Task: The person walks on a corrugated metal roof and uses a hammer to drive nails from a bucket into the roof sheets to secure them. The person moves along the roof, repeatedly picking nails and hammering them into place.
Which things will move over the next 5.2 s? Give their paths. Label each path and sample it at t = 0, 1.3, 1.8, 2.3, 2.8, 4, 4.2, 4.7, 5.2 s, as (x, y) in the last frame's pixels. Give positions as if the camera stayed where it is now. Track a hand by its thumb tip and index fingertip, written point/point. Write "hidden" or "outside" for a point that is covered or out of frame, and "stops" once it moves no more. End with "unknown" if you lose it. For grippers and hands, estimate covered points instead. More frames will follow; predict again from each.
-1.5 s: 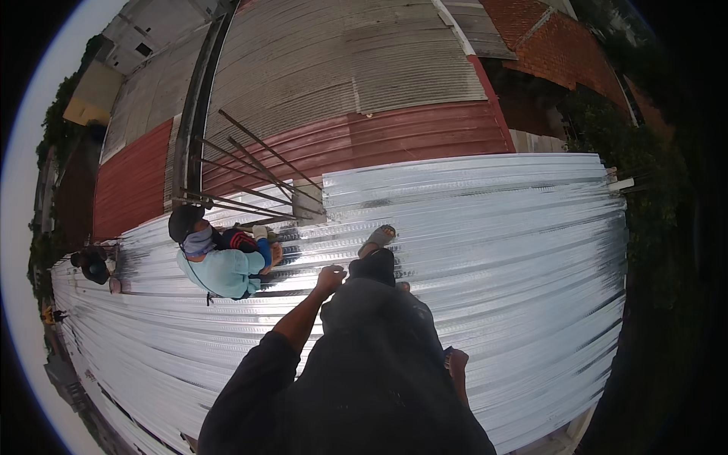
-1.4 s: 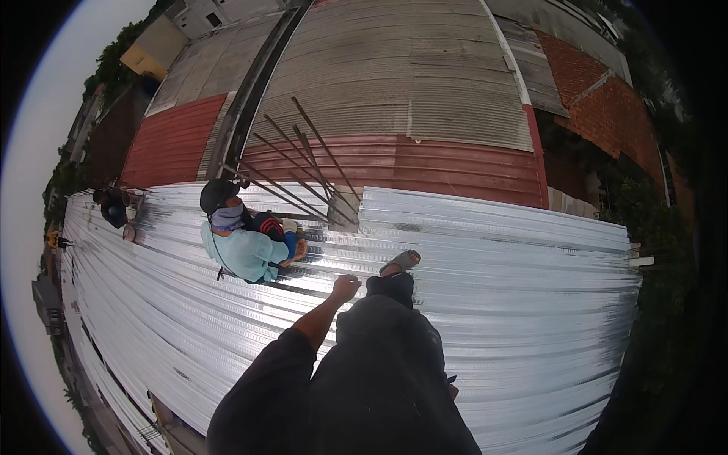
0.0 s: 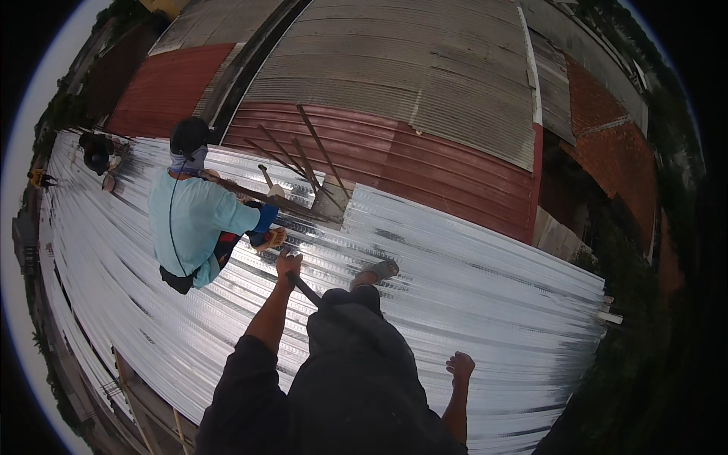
left hand: (301, 258)/(293, 248) (283, 199)/(285, 203) (256, 184)/(253, 183) (302, 254)/(301, 252) (352, 282)/(350, 282) (384, 286)/(383, 279) (375, 304)/(374, 298) (467, 366)/(470, 362) (425, 439)/(423, 435)
right hand: (455, 354)/(455, 353) (423, 379)/(421, 379) (451, 368)/(451, 366) (451, 386)/(446, 387) outside outside (380, 437)/(380, 435) (322, 421)/(323, 420) (334, 374)/(333, 376)

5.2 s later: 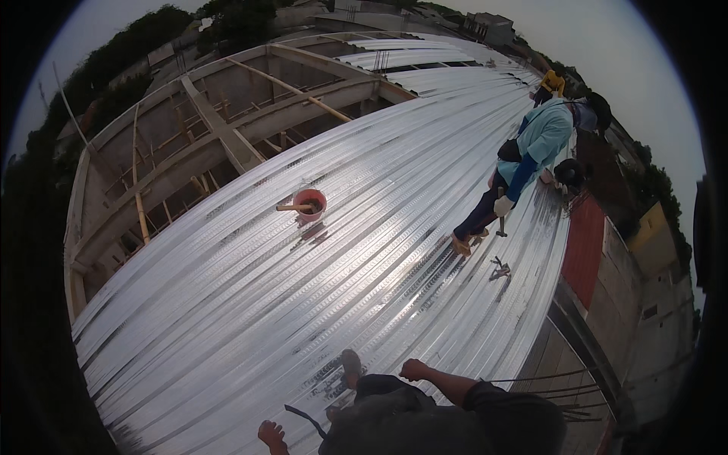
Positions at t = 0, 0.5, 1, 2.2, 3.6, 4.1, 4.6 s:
left hand: (270, 417)/(274, 415) (314, 306)/(311, 303) (314, 305)/(314, 305) (370, 197)/(368, 200) (430, 206)/(430, 211) (401, 179)/(399, 184) (427, 216)/(428, 225)
right hand: (412, 378)/(409, 375) (449, 349)/(449, 348) (419, 372)/(421, 373) (465, 210)/(465, 212) (472, 143)/(474, 141) (408, 142)/(406, 140) (375, 139)/(372, 140)

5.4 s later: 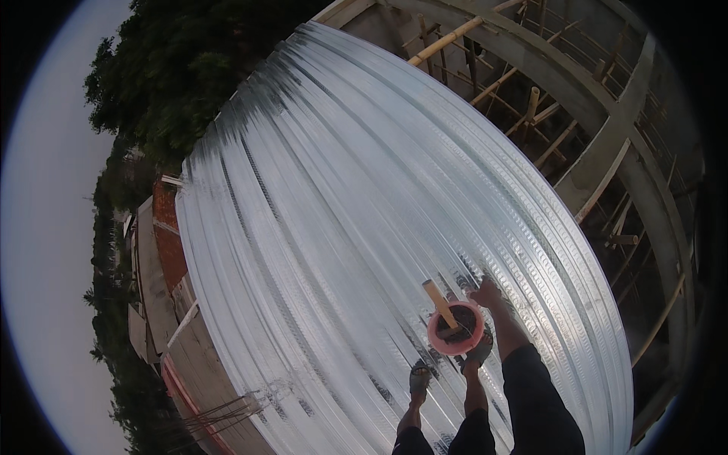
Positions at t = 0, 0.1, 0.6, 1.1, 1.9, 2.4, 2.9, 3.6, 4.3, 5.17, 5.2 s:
pink bucket of nails: (456, 326) (456, 326) (452, 330) (454, 356) outside outside outside outside outside outside outside
wooden-handled hatchet hammer: (441, 307) (441, 307) (439, 310) (467, 330) outside outside outside outside outside outside outside
left hand: (388, 403)/(395, 399) (386, 400)/(393, 395) (353, 403)/(361, 397) (299, 416)/(300, 417) (468, 439)/(473, 429) (502, 412)/(499, 410) (625, 406)/(624, 408) outside unknown
right hand: (469, 296)/(484, 280) (472, 301)/(488, 284) (440, 349)/(444, 337) (449, 370)/(455, 364) outside outside outside outside outside outside outside

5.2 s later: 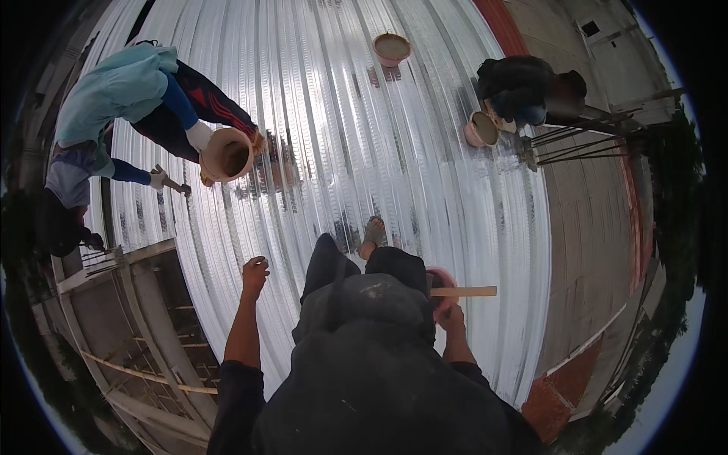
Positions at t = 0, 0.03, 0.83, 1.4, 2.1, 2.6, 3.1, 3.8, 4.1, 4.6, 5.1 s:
pink bucket of nails: (440, 289) (440, 279) (426, 131) (343, 49) (290, 1) outside outside outside outside outside outside
wooden-handled hatchet hammer: (458, 292) (458, 281) (452, 126) (354, 28) outside outside outside outside outside outside outside
left hand: (265, 263)/(263, 259) (267, 255)/(265, 252) (266, 166)/(268, 169) (259, 119)/(261, 126) (198, 44)/(200, 48) (166, 29)/(166, 30) (167, 8)/(168, 11) outside outside outside outside
right hand: (448, 306)/(446, 311) (448, 296)/(447, 301) (442, 121)/(436, 127) (357, 27)/(358, 31) outside outside outside outside outside outside outside

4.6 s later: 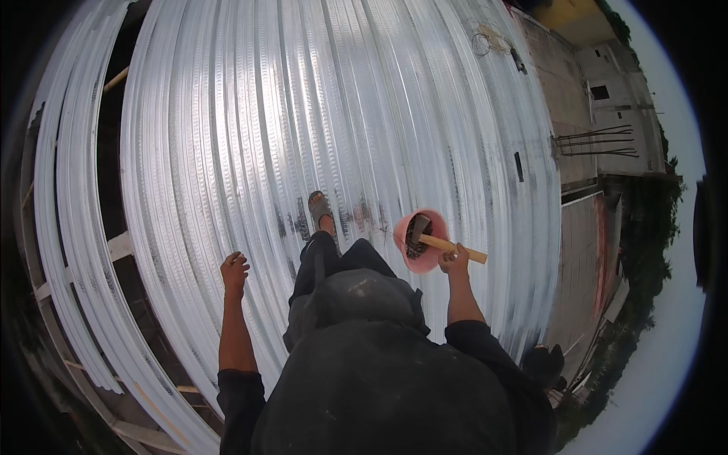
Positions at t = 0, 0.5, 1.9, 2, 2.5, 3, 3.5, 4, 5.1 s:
pink bucket of nails: (422, 240) (428, 223) (434, 185) stops
wooden-handled hatchet hammer: (447, 247) (453, 224) (450, 176) (446, 174) (448, 177) (450, 185) (455, 202) (449, 232) (414, 196)
left hand: (244, 260)/(242, 256) (244, 249)/(242, 248) (323, 187)/(319, 186) (327, 185)/(324, 183) (356, 158)/(355, 155) (405, 155)/(405, 153) (425, 176)/(427, 174) (438, 182)/(435, 183) (383, 176)/(382, 173)
right hand: (459, 243)/(452, 248) (465, 216)/(458, 223) (450, 179)/(448, 184) (448, 177)/(444, 182) (463, 178)/(454, 185) (463, 185)/(464, 181) (465, 211)/(466, 206) (444, 243)/(444, 245) (402, 203)/(407, 198)

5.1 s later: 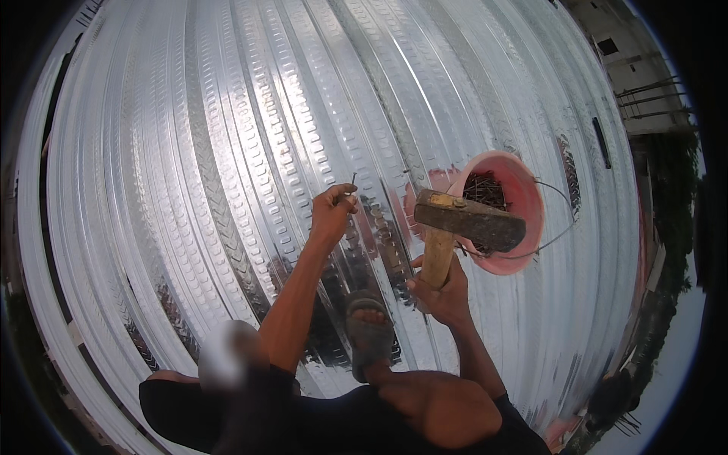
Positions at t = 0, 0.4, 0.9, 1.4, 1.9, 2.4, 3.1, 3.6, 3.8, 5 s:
wooden-handled hatchet hammer: (439, 247) (412, 267) (429, 205) (385, 213) (392, 213) (390, 212) (407, 165) (382, 209) (441, 123) (480, 101)
left hand: (351, 199)/(350, 190) (353, 179)/(351, 175) (352, 183)/(351, 180) (353, 187)/(356, 182) (360, 183)/(359, 178) (361, 188)/(361, 184) (333, 205)/(322, 182) (335, 214)/(324, 192) (329, 215)/(318, 192) (328, 220)/(321, 199)
right hand: (407, 278)/(421, 256) (398, 279)/(407, 278) (408, 223)/(422, 208) (379, 227)/(394, 221) (391, 228)/(403, 222) (388, 226)/(401, 221) (392, 186)/(405, 187) (380, 224)/(395, 219) (405, 156)/(423, 153) (440, 142)/(456, 130)

